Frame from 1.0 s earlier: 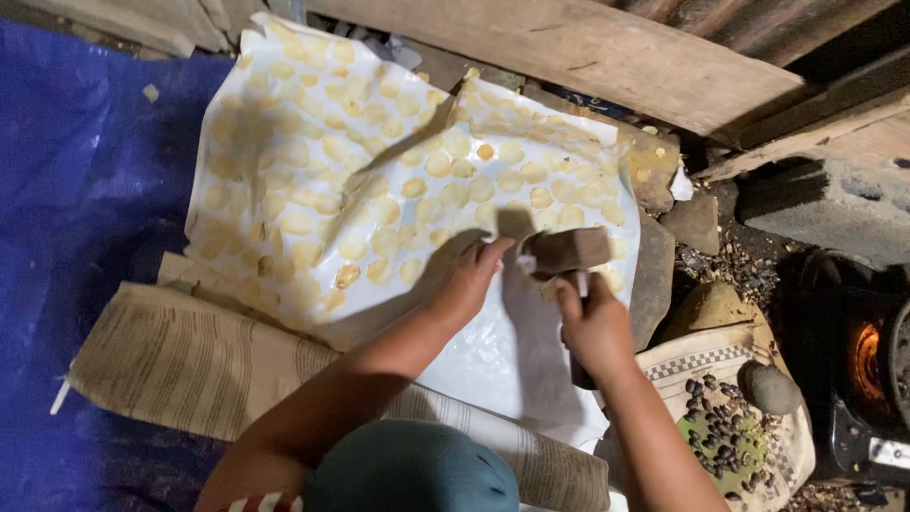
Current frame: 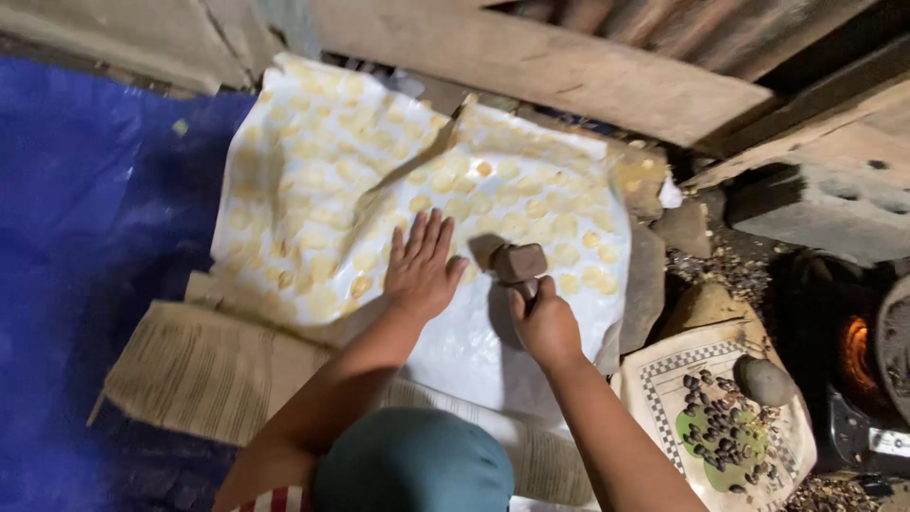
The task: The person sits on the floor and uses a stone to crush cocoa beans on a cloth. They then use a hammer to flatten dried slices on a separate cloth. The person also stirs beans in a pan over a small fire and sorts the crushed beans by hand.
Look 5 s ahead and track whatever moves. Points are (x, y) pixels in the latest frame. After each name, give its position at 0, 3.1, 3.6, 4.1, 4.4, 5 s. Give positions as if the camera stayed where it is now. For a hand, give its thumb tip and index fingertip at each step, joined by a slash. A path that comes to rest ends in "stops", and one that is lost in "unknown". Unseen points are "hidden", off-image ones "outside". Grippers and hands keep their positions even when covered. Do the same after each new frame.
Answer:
metal hammer with dark handle: (523, 276) (534, 326) stops
right hand: (515, 293)/(538, 294) outside outside outside outside/(895, 460) (771, 455)/(776, 450)

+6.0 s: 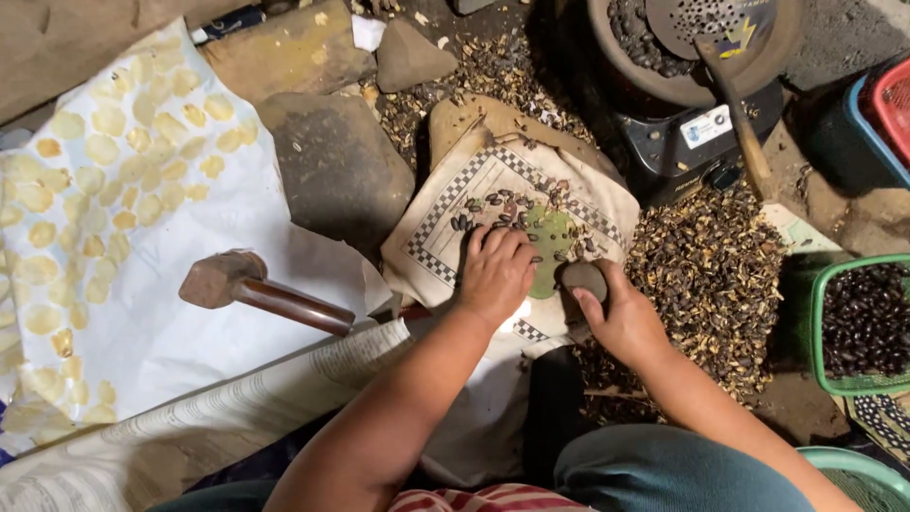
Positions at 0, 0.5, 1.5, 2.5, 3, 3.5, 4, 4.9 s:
round grey stone: (583, 282) (587, 282) (572, 260) (557, 245) (559, 224) (551, 251) (552, 240) (552, 225)
left hand: (532, 267)/(529, 258) (537, 275)/(535, 255) (543, 258)/(534, 250) (516, 261)/(510, 247) (516, 261)/(509, 250) (524, 244)/(519, 234) (514, 246)/(513, 227) (557, 304)/(559, 300)
right hand: (582, 295)/(594, 266) (586, 291)/(605, 262) (571, 266)/(590, 245) (555, 252)/(569, 224) (551, 228)/(572, 210) (553, 263)/(562, 233) (548, 244)/(566, 215) (547, 237)/(561, 211)

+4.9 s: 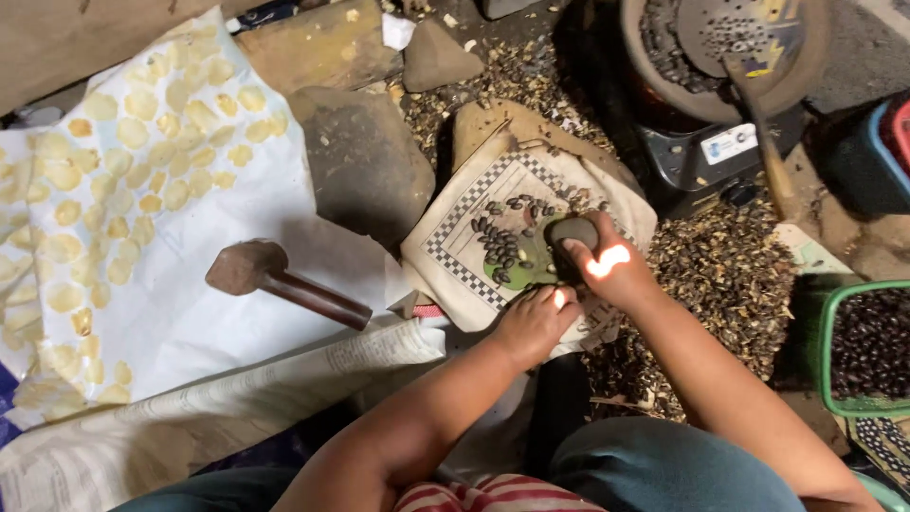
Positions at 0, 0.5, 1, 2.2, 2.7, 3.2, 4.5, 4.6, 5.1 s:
round grey stone: (572, 236) (605, 245) (589, 226) (580, 248) (582, 247) (601, 235) (594, 240) (639, 245) (688, 312)
left hand: (572, 314)/(575, 310) (560, 240)/(565, 219) (527, 248)/(526, 236) (543, 254)/(535, 246) (547, 234)/(548, 225) (538, 229)/(536, 221) (558, 325)/(547, 321) (552, 332)/(543, 328) (532, 345)/(534, 336)
right hand: (567, 248)/(581, 223) (607, 254)/(626, 227) (580, 239)/(596, 212) (576, 267)/(594, 237) (583, 267)/(595, 230) (600, 247)/(618, 229) (591, 255)/(609, 232) (631, 250)/(662, 236) (585, 301)/(585, 293)

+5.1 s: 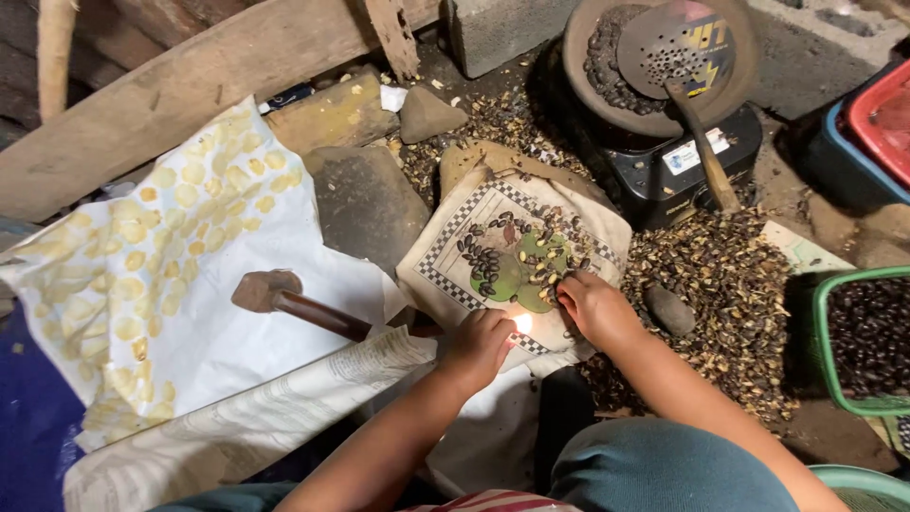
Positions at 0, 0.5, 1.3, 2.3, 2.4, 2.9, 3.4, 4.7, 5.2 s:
handful of shelled yellow kernels: hidden hidden hidden (528, 290) (514, 291) (508, 292) (503, 293) hidden (509, 294)
left hand: (512, 341)/(512, 332) (533, 278)/(539, 275) (501, 272)/(496, 289) (509, 261)/(530, 274) (509, 265)/(524, 276) (536, 283)/(537, 277) (512, 274)/(512, 276) (542, 292)/(540, 284) (519, 281)/(522, 278)
right hand: (564, 300)/(564, 293) (557, 282)/(562, 275) (548, 247)/(549, 240) (550, 266)/(549, 267) (540, 273)/(548, 273) (540, 272)/(542, 283) (565, 284)/(564, 272) (550, 279)/(555, 300) (556, 263)/(573, 263)

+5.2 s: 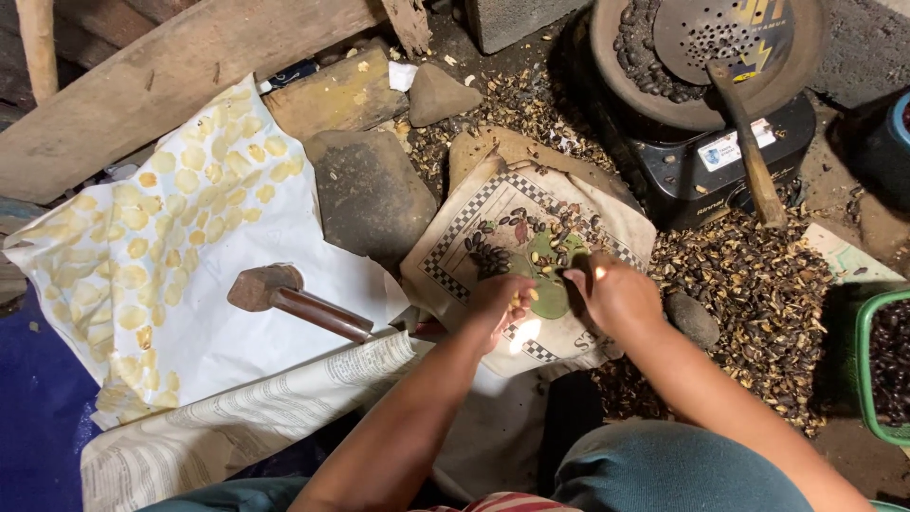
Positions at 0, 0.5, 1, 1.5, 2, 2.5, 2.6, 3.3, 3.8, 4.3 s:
metal hammer with dark handle: (293, 302) (293, 302) (293, 302) (293, 302) (293, 302) (293, 302) (293, 302) (320, 270) (201, 122) (261, 168)
handful of shelled yellow kernels: (519, 299) (444, 288) (451, 284) (439, 290) (498, 317) (417, 265) (265, 233) hidden hidden hidden
left hand: (530, 286)/(534, 282) (445, 256)/(465, 225) (436, 243)/(459, 216) (431, 257)/(445, 258) (494, 289)/(502, 297) (421, 233)/(427, 254) (257, 196)/(284, 212) (231, 241)/(228, 236) (291, 197)/(283, 192) (250, 244)/(234, 237)
right hand: (571, 269)/(589, 269) (561, 248)/(566, 242) (542, 271)/(548, 262) (533, 260)/(533, 247) (574, 299)/(575, 285) (561, 273)/(564, 234) (455, 275)/(454, 244) (328, 285)/(342, 258) (221, 136)/(231, 118) (262, 179)/(293, 162)

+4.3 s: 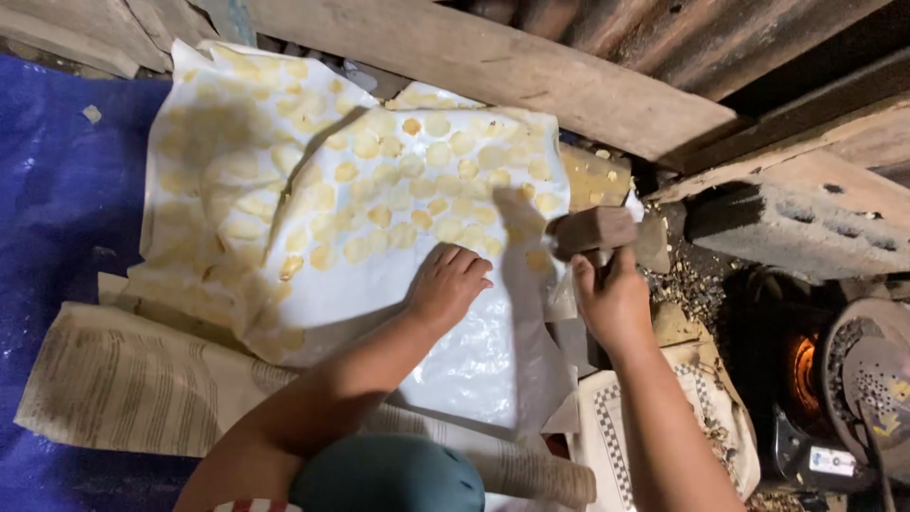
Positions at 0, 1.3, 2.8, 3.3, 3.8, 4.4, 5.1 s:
metal hammer with dark handle: (593, 253) (532, 273) (575, 265) (496, 250) (462, 266) (437, 270) (406, 277)
left hand: (487, 280)/(486, 267) (469, 275)/(466, 269) (441, 267)/(432, 267) (402, 282)/(397, 271) (409, 269)/(406, 269) (390, 271)/(388, 262) (372, 268)/(361, 246)
right hand: (576, 256)/(605, 261) (522, 290)/(547, 291) (521, 279)/(533, 283) (479, 266)/(506, 270) (459, 274)/(482, 274) (433, 283)/(460, 281) (422, 295)/(443, 285)

